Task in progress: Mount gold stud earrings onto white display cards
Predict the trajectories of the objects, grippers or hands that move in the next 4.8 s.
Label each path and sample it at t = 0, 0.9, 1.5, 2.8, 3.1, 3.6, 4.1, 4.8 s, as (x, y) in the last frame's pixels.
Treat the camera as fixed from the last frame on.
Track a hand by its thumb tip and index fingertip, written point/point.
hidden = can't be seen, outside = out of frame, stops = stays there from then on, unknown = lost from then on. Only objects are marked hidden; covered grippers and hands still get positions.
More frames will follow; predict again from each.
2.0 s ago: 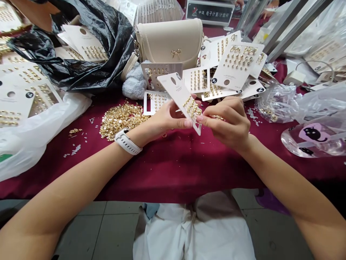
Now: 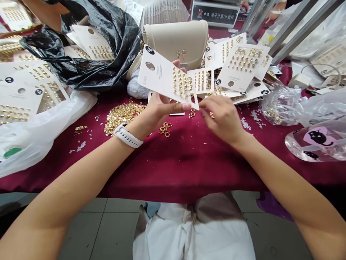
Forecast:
white earring display card: (168, 78) (180, 91) (176, 85) (206, 89) (199, 94) (223, 143) stops
left hand: (194, 109)/(183, 58) (205, 122)/(192, 73) (201, 114)/(185, 71) (191, 111)/(191, 111) (186, 108)/(187, 109) (206, 148)/(200, 148) (205, 144)/(202, 143) (208, 147)/(201, 143)
right hand: (200, 108)/(197, 110) (200, 113)/(195, 113) (201, 115)/(193, 101) (193, 114)/(192, 106) (207, 108)/(201, 111) (239, 92)/(232, 97) (215, 110)/(211, 113) (212, 105)/(204, 105)

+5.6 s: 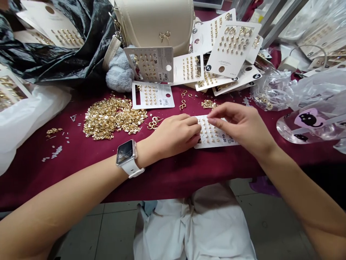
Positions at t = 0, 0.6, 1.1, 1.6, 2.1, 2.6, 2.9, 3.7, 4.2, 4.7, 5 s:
left hand: (200, 135)/(193, 135) (199, 136)/(194, 137) (198, 137)/(191, 139) (196, 136)/(194, 136) (195, 135)/(192, 137) (194, 133)/(192, 137) (192, 133)/(191, 137) (192, 131)/(191, 136) (192, 131)/(192, 135) (191, 132)/(195, 133) (190, 134)/(192, 136)
right hand: (206, 121)/(206, 120) (208, 132)/(205, 134) (203, 138)/(202, 138) (200, 136)/(200, 137) (199, 137)/(200, 137) (199, 137)/(202, 138) (199, 137)/(202, 138) (199, 137)/(201, 138) (202, 135)/(201, 137) (205, 134)/(202, 138) (204, 133)/(203, 140)

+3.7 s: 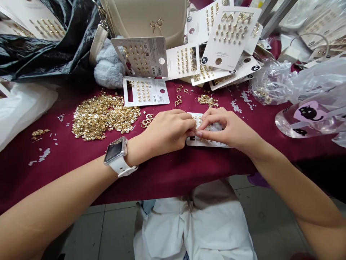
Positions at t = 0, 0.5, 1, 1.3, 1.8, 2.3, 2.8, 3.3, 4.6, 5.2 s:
right hand: (195, 134)/(198, 135) (198, 132)/(197, 134) (201, 131)/(199, 135) (201, 131)/(199, 138) (201, 131)/(199, 135) (200, 130)/(199, 135) (201, 128)/(201, 135) stops

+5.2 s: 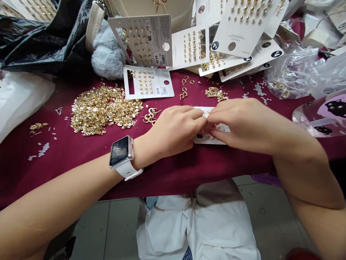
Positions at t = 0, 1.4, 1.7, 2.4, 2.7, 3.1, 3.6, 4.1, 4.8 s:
white earring display card: (218, 128) (219, 126) (219, 126) (219, 126) (219, 126) (219, 126) (220, 125) (221, 125) (215, 117)
left hand: (192, 124)/(195, 128) (210, 124)/(193, 124) (211, 140)/(196, 134) (205, 138)/(195, 136) (205, 137)/(194, 135) (206, 136)/(196, 136) (209, 136)/(198, 136) (208, 134)/(197, 136) (209, 131)/(202, 133)

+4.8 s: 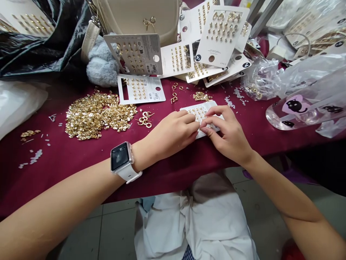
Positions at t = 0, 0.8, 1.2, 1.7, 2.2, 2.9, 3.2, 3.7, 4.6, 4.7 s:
left hand: (198, 130)/(193, 132) (197, 131)/(191, 137) (197, 133)/(192, 139) (197, 132)/(191, 139) (197, 131)/(194, 134) (196, 131)/(192, 136) (196, 132)/(193, 136) (197, 132)/(189, 136) (199, 132)/(197, 131) (198, 128)/(196, 127)
right hand: (203, 127)/(201, 128) (203, 127)/(201, 132) (210, 127)/(204, 135) (206, 126)/(203, 136) (202, 128)/(197, 130) (202, 129)/(199, 131) (201, 130)/(198, 132) (237, 117)/(234, 108) (237, 111)/(234, 112) (236, 111)/(234, 114)

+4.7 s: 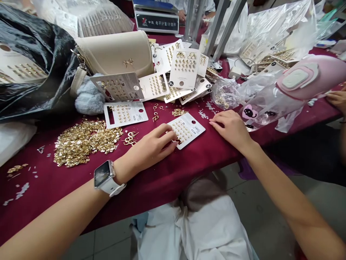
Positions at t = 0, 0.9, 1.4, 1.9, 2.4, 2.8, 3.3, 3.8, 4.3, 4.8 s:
white earring display card: (184, 130) (190, 135) stops
left hand: (176, 142)/(176, 141) (177, 133)/(176, 131) (174, 132)/(175, 135) (177, 133)/(176, 133) stops
right hand: (210, 122)/(210, 123) (181, 129)/(181, 129) (179, 130)/(180, 131) (179, 129)/(178, 130) (178, 130)/(178, 130) (180, 130)/(179, 130) stops

